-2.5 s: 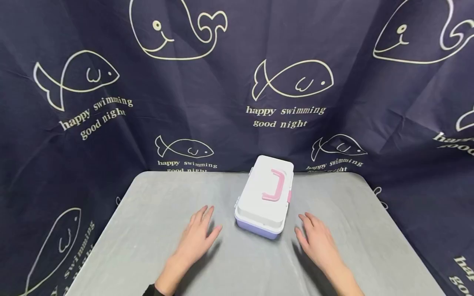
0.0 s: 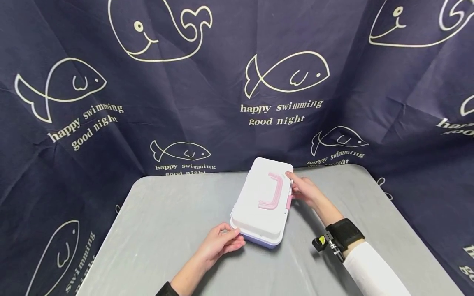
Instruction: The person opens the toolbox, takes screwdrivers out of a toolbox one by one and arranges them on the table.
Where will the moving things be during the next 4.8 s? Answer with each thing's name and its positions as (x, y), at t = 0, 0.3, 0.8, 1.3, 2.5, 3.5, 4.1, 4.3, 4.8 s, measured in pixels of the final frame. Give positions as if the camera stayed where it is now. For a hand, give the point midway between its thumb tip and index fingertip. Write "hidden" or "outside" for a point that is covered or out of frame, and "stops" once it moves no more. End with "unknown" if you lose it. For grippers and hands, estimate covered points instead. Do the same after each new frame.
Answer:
white and purple toolbox: (262, 204) (256, 213) (246, 221) stops
left hand: (234, 234) (226, 250) (217, 266) (212, 255) (255, 223) (255, 228) stops
right hand: (286, 180) (280, 186) (268, 193) (272, 194) (270, 219) (272, 221) (278, 223) (282, 224) (277, 228)

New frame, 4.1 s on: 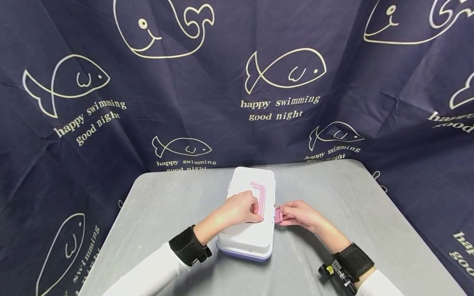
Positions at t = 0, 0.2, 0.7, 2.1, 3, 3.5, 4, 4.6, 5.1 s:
left hand: (255, 220) (255, 220) (256, 220) (269, 211) (261, 200) (255, 196) (243, 191) (229, 190) (231, 191)

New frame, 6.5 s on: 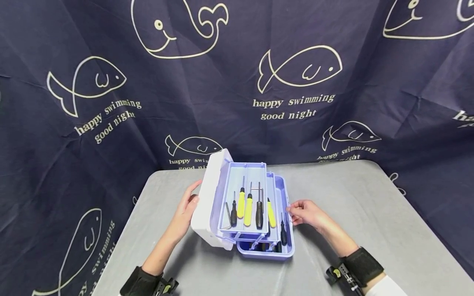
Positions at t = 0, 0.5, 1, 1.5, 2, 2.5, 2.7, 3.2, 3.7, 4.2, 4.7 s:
white and purple toolbox: (248, 210) (243, 211) (240, 212) (240, 213) (239, 213) (239, 214) stops
left hand: (196, 191) (186, 198) (183, 202) (186, 208) (186, 213) (188, 220) (188, 222) (184, 212) (183, 205) (186, 211) (185, 212)
right hand: (286, 214) (286, 214) (285, 214) (286, 214) (285, 213) (285, 214) (285, 213) (285, 214) (287, 211) (269, 192) (207, 194)

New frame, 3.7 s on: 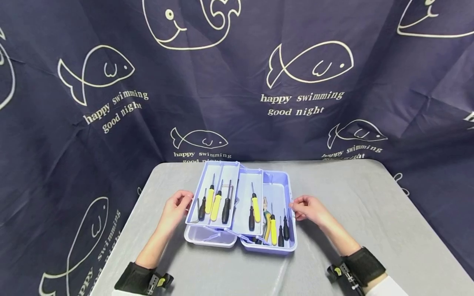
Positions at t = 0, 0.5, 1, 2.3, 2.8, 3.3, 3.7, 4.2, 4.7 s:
small black screwdriver: (202, 208) (202, 208) (202, 208) (202, 208) (200, 217) (204, 217) (203, 216) (203, 214) (219, 204)
right hand: (291, 208) (274, 187) (213, 188) (195, 208) (196, 211) (195, 209) (198, 207) (195, 207) (213, 194)

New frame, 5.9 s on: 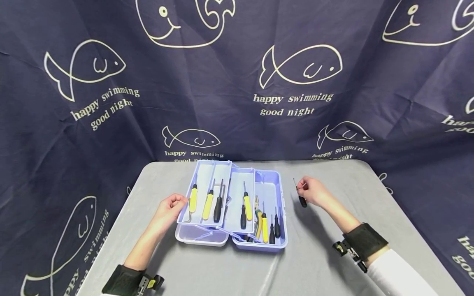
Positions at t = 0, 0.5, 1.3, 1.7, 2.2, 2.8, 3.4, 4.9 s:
small black screwdriver: (301, 197) (314, 209) stops
right hand: (299, 193) (312, 205) (313, 208) (313, 210) (313, 209) (284, 183) (223, 174) (186, 203)

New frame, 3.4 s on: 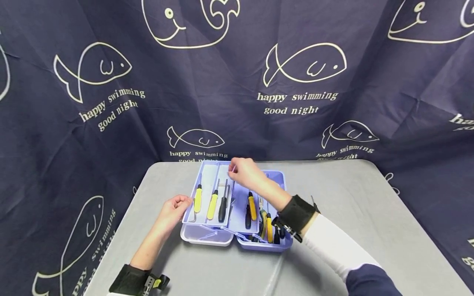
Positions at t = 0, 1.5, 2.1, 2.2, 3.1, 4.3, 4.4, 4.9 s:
yellow and black screwdriver: (198, 197) (198, 204) (198, 199) (199, 199) (228, 182) (320, 198) (322, 201) (322, 207)
right hand: (227, 174) (191, 203) (190, 197) (192, 196) (221, 184) (317, 199) (320, 203) (322, 210)

